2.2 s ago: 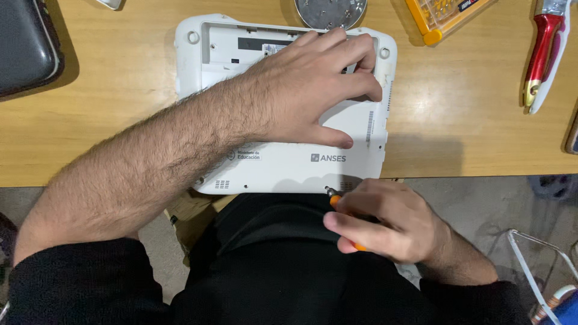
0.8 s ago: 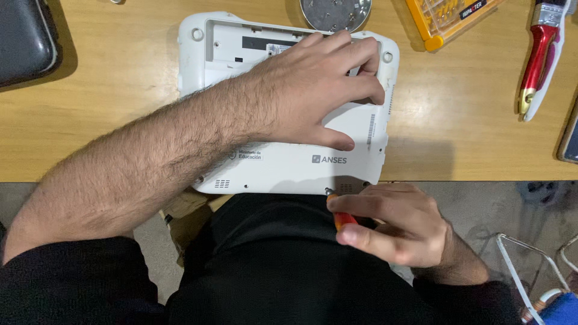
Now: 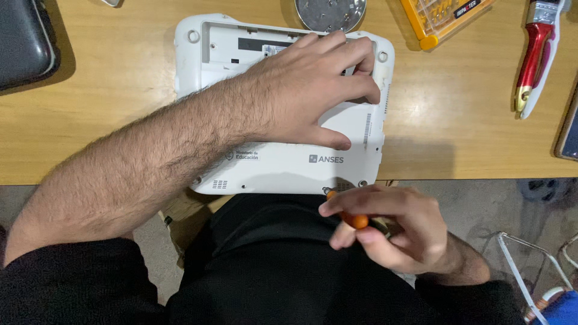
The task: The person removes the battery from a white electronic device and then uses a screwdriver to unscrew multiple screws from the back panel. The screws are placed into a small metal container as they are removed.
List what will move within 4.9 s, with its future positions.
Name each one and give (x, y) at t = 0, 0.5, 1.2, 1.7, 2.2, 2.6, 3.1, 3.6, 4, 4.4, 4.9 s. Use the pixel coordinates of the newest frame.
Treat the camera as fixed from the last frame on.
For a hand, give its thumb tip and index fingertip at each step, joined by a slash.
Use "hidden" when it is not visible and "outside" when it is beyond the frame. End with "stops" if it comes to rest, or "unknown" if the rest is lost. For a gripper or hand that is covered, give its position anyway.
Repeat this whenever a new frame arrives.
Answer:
orange and red screwdriver: (350, 213) (344, 218) (347, 216) (350, 215) (348, 213) (346, 212) (375, 205) outside outside (394, 44) (245, 187)
tiny metal screw: (325, 190) (324, 189) (325, 189) (325, 189) (325, 189) (325, 189) (333, 183) (357, 23) (347, 25) hidden hidden
left hand: (343, 151)/(369, 102) (343, 152)/(369, 102) (344, 151)/(370, 103) (345, 152)/(371, 102) (345, 150)/(370, 102) (346, 152)/(369, 102) (346, 149)/(368, 103) (342, 51)/(348, 14) (342, 25)/(329, 11) (330, 19)/(314, 15) (315, 55)/(304, 37)
right hand: (357, 232)/(325, 209) (347, 251)/(339, 232) (356, 242)/(340, 226) (352, 243)/(361, 217) (358, 227)/(342, 216) (353, 223)/(333, 206) (399, 222)/(381, 206) outside outside (444, 23)/(409, 3) (237, 209)/(260, 198)

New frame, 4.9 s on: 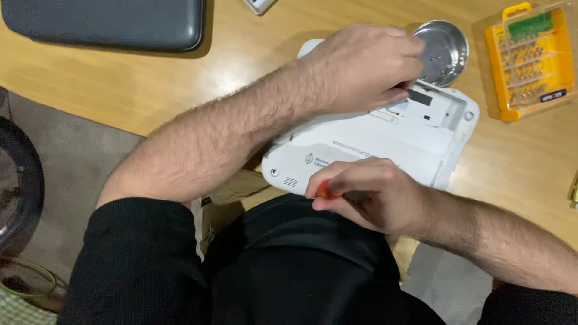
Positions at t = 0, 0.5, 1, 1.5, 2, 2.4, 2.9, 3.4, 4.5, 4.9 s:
orange and red screwdriver: (326, 190) (323, 196) (315, 210) (316, 209) (320, 221) (320, 215) (315, 213) (322, 214) (318, 212) (314, 211)
left hand: (406, 96)/(401, 79) (405, 97)/(402, 78) (406, 96)/(399, 81) (406, 97)/(398, 81) (403, 86)/(396, 78) (384, 73)/(373, 62) (388, 71)/(367, 63) stops
right hand: (315, 207)/(336, 203) (315, 211)/(337, 207) (305, 241)/(324, 223) (309, 246)/(315, 229) (300, 249)/(306, 222) (307, 237)/(317, 212) (318, 216)/(288, 205) (320, 235)/(325, 203) (315, 232)/(309, 215) (313, 224)/(296, 210)

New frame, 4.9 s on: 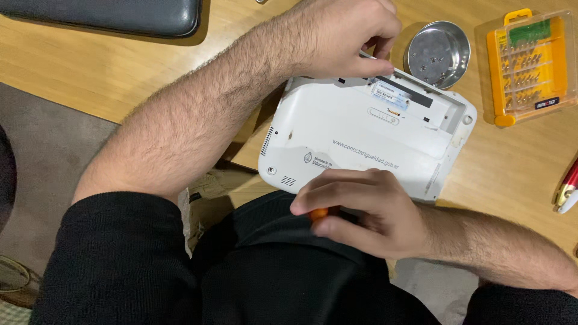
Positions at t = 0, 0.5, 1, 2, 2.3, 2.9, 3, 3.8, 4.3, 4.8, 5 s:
orange and red screwdriver: (317, 212) (329, 209) (469, 88) (505, 38) (389, 124) (291, 170) (288, 169) (267, 182) stops
tiny metal screw: hidden (305, 191) (405, 105) (453, 66) hidden hidden hidden hidden hidden hidden hidden
left hand: (391, 68)/(371, 59) (391, 68)/(371, 59) (401, 38)/(392, 38) (406, 44)/(396, 40) (398, 74)/(383, 63) (400, 72)/(383, 62) (400, 67)/(384, 60) (398, 70)/(385, 60) stops
right hand: (316, 225)/(298, 210) (337, 217)/(305, 207) (528, 75)/(468, 63) (572, 10)/(507, 5) (383, 126)/(388, 110) (286, 183)/(281, 158) (284, 185)/(281, 159) (264, 189)/(240, 169) (268, 193)/(237, 173) (273, 189)/(246, 180) (264, 208)/(248, 201)

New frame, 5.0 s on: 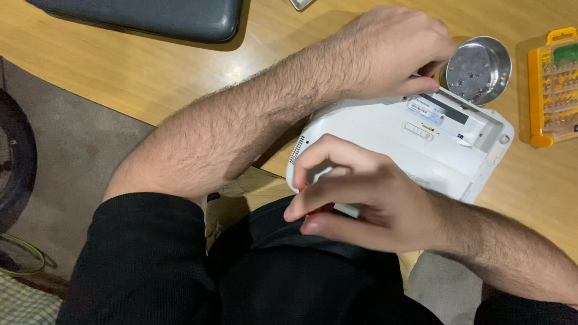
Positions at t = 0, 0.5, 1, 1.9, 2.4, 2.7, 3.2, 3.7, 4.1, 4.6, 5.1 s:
orange and red screwdriver: (307, 196) (305, 190) (307, 190) (312, 185) (312, 196) (314, 192) (311, 193) (310, 185) (308, 188) (312, 186) (434, 144)
right hand: (306, 225)/(290, 216) (301, 205)/(294, 181) (309, 190)/(287, 195) (314, 193)/(313, 177) (306, 215)/(311, 195) (309, 216)/(320, 186) (309, 201)/(296, 195) (314, 190)/(281, 181) (313, 191)/(278, 181) (319, 188)/(292, 181) (487, 140)/(430, 129)

